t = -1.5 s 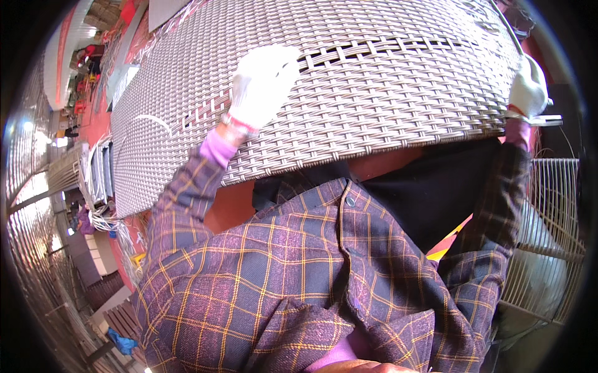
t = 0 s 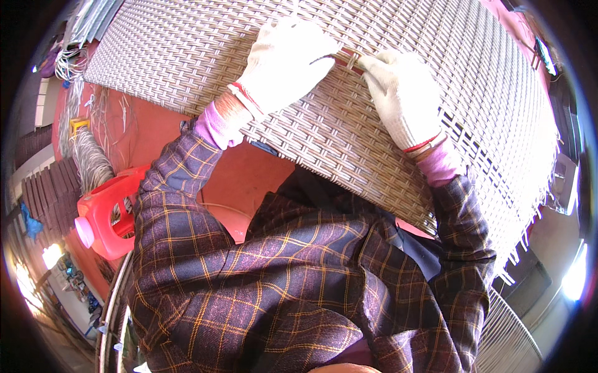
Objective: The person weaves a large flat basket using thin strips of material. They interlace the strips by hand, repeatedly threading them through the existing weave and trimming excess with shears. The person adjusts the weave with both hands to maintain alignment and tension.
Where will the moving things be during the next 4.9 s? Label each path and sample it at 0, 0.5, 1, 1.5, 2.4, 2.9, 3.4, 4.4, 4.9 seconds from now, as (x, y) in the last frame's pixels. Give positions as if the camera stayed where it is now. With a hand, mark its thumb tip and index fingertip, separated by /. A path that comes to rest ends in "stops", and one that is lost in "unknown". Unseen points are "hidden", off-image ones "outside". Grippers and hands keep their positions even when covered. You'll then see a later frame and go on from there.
left hand: (325, 61)/(333, 46) (340, 66)/(351, 54) (360, 84)/(374, 72) (436, 107)/(444, 99) (469, 170)/(481, 172) (460, 177)/(477, 179) (466, 173)/(474, 171) (478, 156)/(482, 150) (473, 152)/(476, 149)
right hand: (371, 76)/(366, 62) (384, 90)/(384, 74) (383, 141)/(395, 115) (471, 309)/(472, 304) (329, 231)/(332, 227) (353, 216)/(355, 215) (343, 208)/(345, 208) (328, 210)/(329, 210) (334, 213)/(335, 212)

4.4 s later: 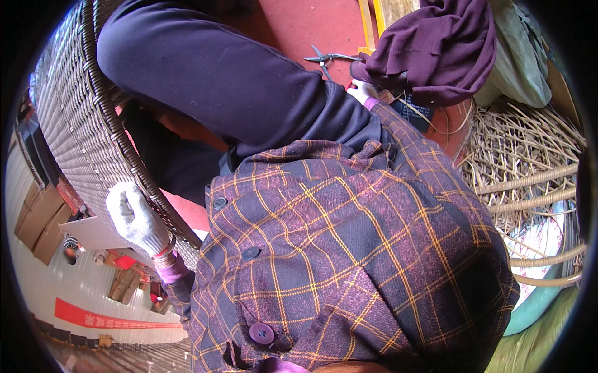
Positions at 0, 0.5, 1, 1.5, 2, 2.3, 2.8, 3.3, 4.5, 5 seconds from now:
red-handled metal shears: hidden hidden hidden hidden (327, 59) (172, 168) (112, 232) (129, 199) (117, 256) (135, 229)
left hand: (130, 188)/(126, 184) (134, 188)/(131, 183) (138, 188)/(133, 183) (138, 191)/(131, 185) (164, 175)/(135, 166) (188, 221)/(173, 165) (134, 238)/(96, 232) (156, 248)/(149, 237) (158, 236)/(153, 233) (182, 265)/(169, 266)
right hand: (345, 89)/(349, 84) (344, 84)/(345, 81) (318, 79)/(319, 76) (328, 57)/(333, 55) (299, 46)/(295, 47) (184, 141)/(163, 161) (85, 236)/(90, 231) (101, 198)/(112, 199) (125, 261)/(128, 250) (145, 232)/(150, 220)

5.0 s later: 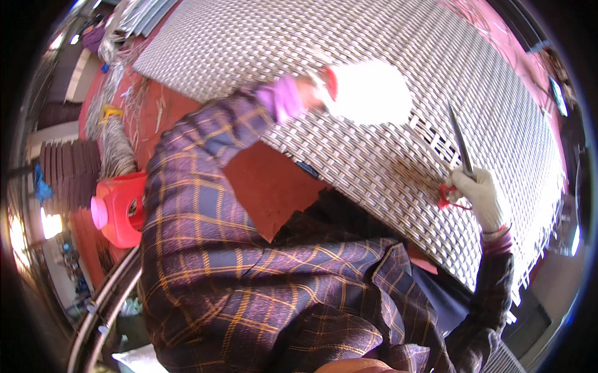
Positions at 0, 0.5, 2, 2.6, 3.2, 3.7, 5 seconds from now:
red-handled metal shears: (465, 165) (443, 128) (413, 111) (395, 52) (420, 84) (407, 104) (375, 88)
long thin pale weaving strip: (316, 56) (342, 46) (358, 60) (356, 62) (354, 64) (334, 73) (342, 73)
left hand: (376, 111)/(401, 108) (387, 120)/(402, 115) (329, 66)/(335, 57) unknown
right hand: (455, 172)/(449, 183) (429, 137)/(421, 142) (415, 119)/(414, 123) (374, 51)/(381, 58) (418, 86)/(425, 101) (413, 107)/(413, 112) (378, 95)/(379, 95)

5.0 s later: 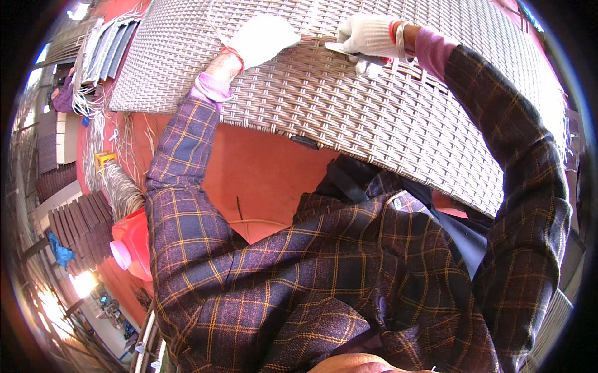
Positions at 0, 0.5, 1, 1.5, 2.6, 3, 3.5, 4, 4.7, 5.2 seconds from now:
red-handled metal shears: (340, 43) (317, 38) (327, 39) (326, 36) (402, 50) (398, 59) (353, 45) (362, 44) (425, 76) (393, 61)
long thin pale weaving strip: (301, 38) (302, 38) (297, 38) (307, 37) (361, 40) (316, 37) (320, 41) (347, 42) (358, 47) (355, 49)
left hand: (292, 40)/(294, 38) (299, 38)/(291, 37) (283, 34)/(288, 31) (295, 40)/(298, 36) (345, 41)/(358, 31) (289, 33)/(302, 20) (302, 42)/(311, 33) (337, 41)/(344, 34) (342, 48)/(352, 41) (330, 51)/(347, 39)
right hand: (344, 48)/(347, 49) (332, 42)/(335, 36) (335, 40)/(341, 43) (333, 41)/(338, 38) (409, 54)/(410, 57) (404, 58)/(408, 61) (368, 46)/(369, 41) (381, 49)/(386, 47) (434, 80)/(435, 84) (409, 64)/(412, 63)

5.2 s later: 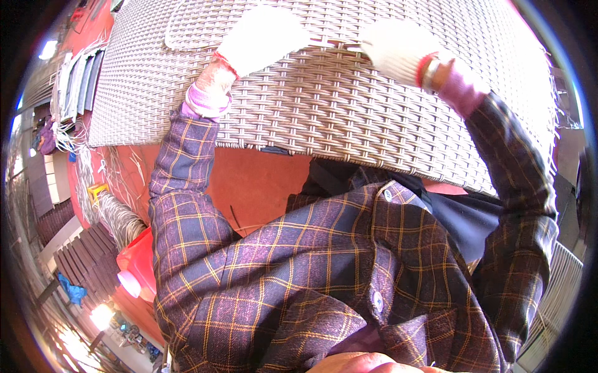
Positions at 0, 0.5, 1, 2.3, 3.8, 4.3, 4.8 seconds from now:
red-handled metal shears: (355, 47) (349, 38) (426, 48) (404, 51) (459, 81) (409, 62) (439, 68)
long thin pale weaving strip: (312, 43) (327, 37) (366, 42) (375, 44) (436, 68) (402, 60) (432, 65)
left hand: (287, 50)/(302, 34) (304, 46)/(317, 35) (346, 38)/(366, 22) (363, 40)/(373, 32) (412, 66)/(431, 58) (389, 57)/(397, 52) (418, 63)/(427, 60)
right hand: (372, 47)/(375, 45) (364, 49)/(358, 43) (422, 48)/(426, 60) (417, 56)/(414, 56) (468, 88)/(464, 94) (435, 71)/(428, 64) (451, 74)/(448, 74)

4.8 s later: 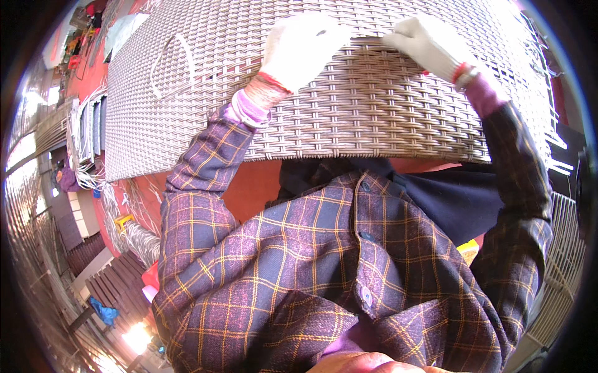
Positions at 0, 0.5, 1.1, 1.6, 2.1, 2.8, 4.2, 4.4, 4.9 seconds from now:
red-handled metal shears: (381, 38) (428, 48) (471, 59) (421, 49) (376, 39) (445, 58) (410, 39) (409, 39) (475, 51)
long thin pale weaving strip: (353, 37) (386, 48) (414, 39) (354, 40) (370, 41) (407, 50) (396, 41) (403, 39) (336, 43)
left hand: (337, 42)/(346, 35) (376, 52)/(382, 41) (398, 43)/(400, 38) (340, 48)/(352, 40) (364, 47)/(365, 38) (393, 49)/(403, 43) (373, 41)/(384, 37) (392, 41)/(394, 38) (313, 65)/(324, 50)
right hand: (394, 40)/(395, 42) (436, 52)/(442, 65) (474, 53)/(464, 64) (437, 52)/(432, 45) (394, 40)/(393, 38) (455, 61)/(459, 63) (422, 39)/(423, 43) (419, 41)/(420, 41) (471, 51)/(475, 58)

